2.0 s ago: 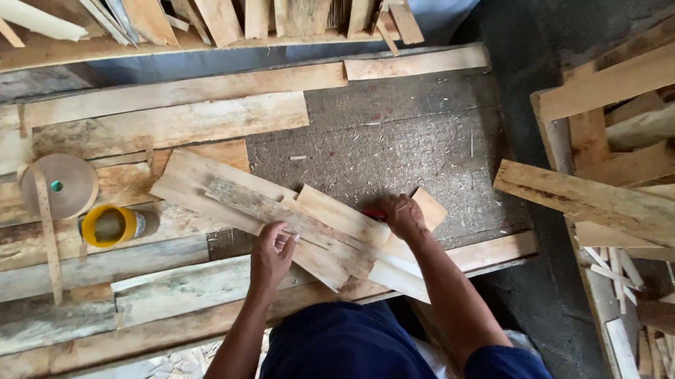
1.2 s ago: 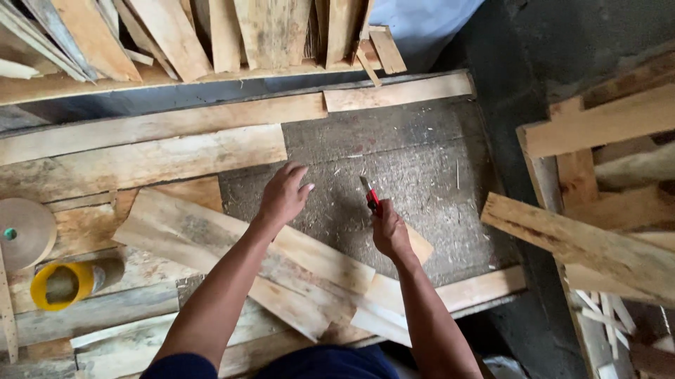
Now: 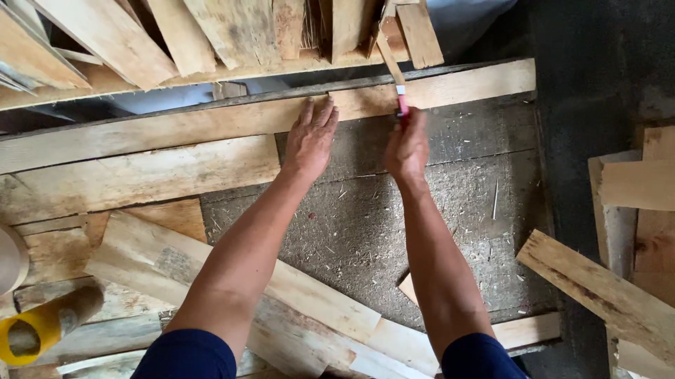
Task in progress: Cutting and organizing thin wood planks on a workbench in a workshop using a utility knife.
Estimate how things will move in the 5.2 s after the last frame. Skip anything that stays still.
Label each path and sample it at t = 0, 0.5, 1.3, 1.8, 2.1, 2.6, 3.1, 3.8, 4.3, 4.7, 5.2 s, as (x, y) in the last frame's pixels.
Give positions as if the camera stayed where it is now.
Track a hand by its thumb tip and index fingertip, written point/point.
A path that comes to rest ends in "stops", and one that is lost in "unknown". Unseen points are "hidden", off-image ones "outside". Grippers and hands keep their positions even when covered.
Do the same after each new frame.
red utility knife: (402, 105) (431, 168) (483, 200) (385, 169) (386, 168) (440, 187) (398, 249) (400, 257) stops
short pale thin wood plank: (432, 91) (434, 96) (442, 133) (408, 188) (412, 187) (421, 186) (408, 196) (405, 191) (408, 186) (413, 190) (419, 217)
left hand: (316, 134)/(335, 105) (330, 128)/(335, 100) (348, 171)/(345, 170) (319, 213)/(325, 214) (323, 213)/(329, 217) (314, 216)/(318, 208) (320, 228)/(307, 191) (311, 222)/(312, 207) (290, 208)/(292, 198) (322, 211)/(308, 200) (369, 331)/(367, 318)
right hand: (403, 127)/(403, 107) (423, 176)/(436, 181) (468, 189)/(469, 189) (379, 175)/(394, 178) (378, 176)/(394, 177) (416, 186)/(423, 188) (396, 251)/(404, 240) (421, 195)/(461, 173) (458, 199)/(475, 188) (417, 209)/(444, 200) (416, 218)/(435, 203)

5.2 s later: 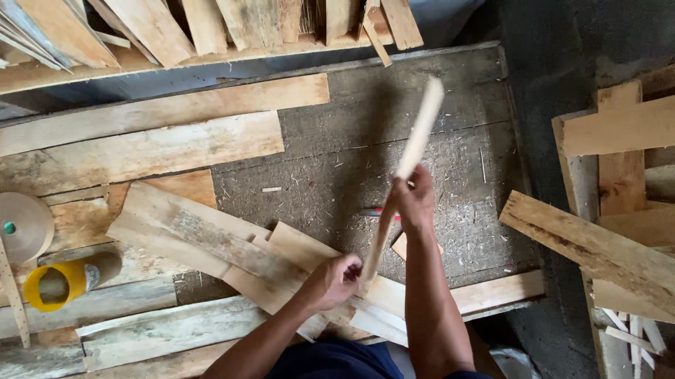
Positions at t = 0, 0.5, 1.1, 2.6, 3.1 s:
red utility knife: (382, 214) (382, 214) (382, 214) (380, 208) (362, 172)
short pale thin wood plank: (402, 181) (376, 138) (397, 81) (405, 80) (406, 82)
left hand: (362, 283)/(360, 273) (290, 147)/(285, 137) (322, 98)/(317, 94) (330, 107)/(320, 90) (314, 95)/(318, 102)
right hand: (398, 178)/(415, 166) (390, 142)/(374, 119) (382, 205)/(389, 177) (397, 222)/(393, 204) (366, 189)/(371, 178)

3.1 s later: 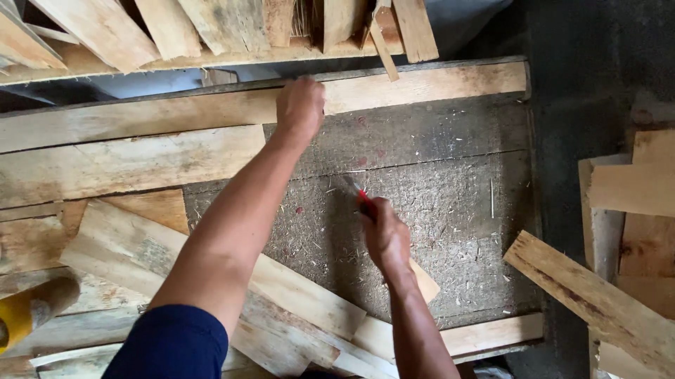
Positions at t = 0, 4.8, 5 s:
red utility knife: (363, 199) (331, 133) (325, 148)
short pale thin wood plank: (422, 86) (424, 62) (429, 56)
left hand: (312, 95)/(316, 103) (338, 63)/(335, 67) (338, 69)/(337, 67)
right hand: (365, 213)/(372, 200) (341, 177)/(331, 137) (337, 181)/(324, 153)

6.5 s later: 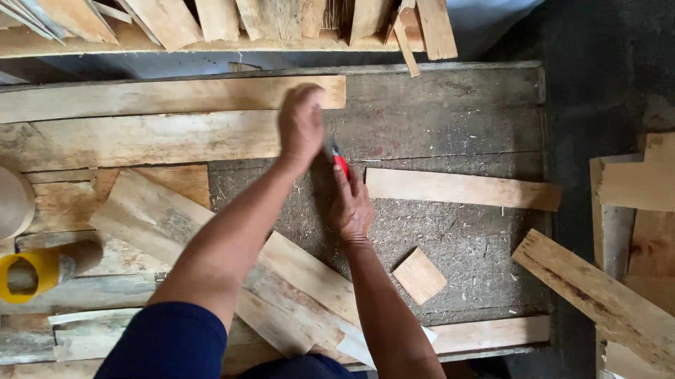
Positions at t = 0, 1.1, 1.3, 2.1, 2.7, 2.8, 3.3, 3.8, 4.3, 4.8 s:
red utility knife: (340, 163) (346, 102) (346, 102) (346, 99) (344, 91) (343, 91) (344, 104) (346, 130) (345, 107) (346, 99)
left hand: (318, 105)/(327, 99) (317, 113)/(331, 93) (317, 114)/(330, 92) (319, 121)/(333, 112) (328, 119)/(336, 107) (328, 118)/(333, 107) (330, 119)/(330, 109) (332, 116)/(334, 112) (327, 121)/(336, 117) (325, 121)/(335, 117)
right hand: (341, 193)/(338, 166) (354, 128)/(352, 102) (353, 128)/(352, 101) (353, 127)/(351, 98) (355, 103)/(352, 92) (355, 105)/(350, 95) (350, 112)/(343, 100) (354, 140)/(347, 128) (353, 128)/(351, 106) (352, 121)/(350, 99)

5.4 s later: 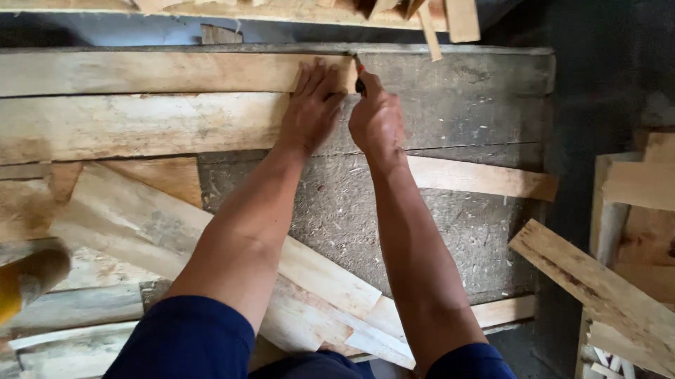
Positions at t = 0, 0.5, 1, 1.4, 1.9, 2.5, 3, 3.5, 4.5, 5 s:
red utility knife: (360, 74) (362, 101) (370, 110) (362, 82) (360, 82) (360, 77) (363, 117) (361, 84) (358, 87) (360, 204)
right hand: (371, 93)/(364, 72) (372, 121)/(364, 105) (379, 131)/(375, 108) (369, 111)/(369, 82) (367, 110)/(366, 81) (369, 97)/(361, 78) (371, 133)/(362, 118) (368, 107)/(368, 80) (371, 100)/(361, 85) (373, 208)/(373, 209)

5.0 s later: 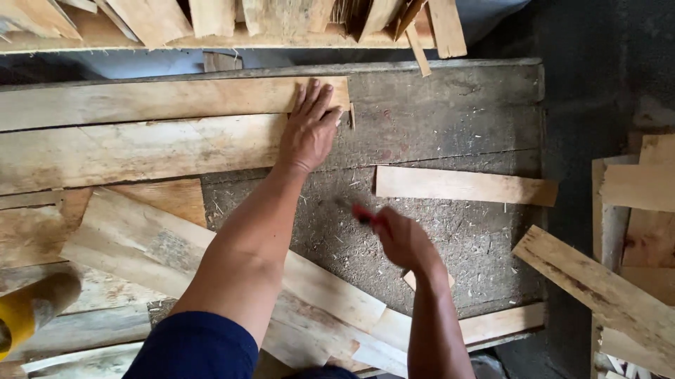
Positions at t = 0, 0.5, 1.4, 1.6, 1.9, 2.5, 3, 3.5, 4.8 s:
red utility knife: (365, 216) (364, 243) stops
short pale thin wood plank: (466, 186) (466, 186) (469, 191) (460, 172) (446, 111) (447, 84) (447, 81) stops
left hand: (337, 119)/(339, 111) (326, 118)/(331, 104) (328, 118)/(338, 101) (328, 118)/(338, 101) (328, 128)/(333, 110) (326, 116)/(338, 99) (340, 122)/(344, 90) (343, 120)/(345, 90) (346, 106)/(344, 94)
right hand: (377, 219)/(378, 220) (358, 147)/(367, 144) (426, 197)/(422, 176) (419, 183)/(411, 159) (410, 119)/(400, 99) (429, 100)/(395, 72) (417, 90)/(390, 67) (417, 103)/(410, 76) (477, 78)/(515, 68)

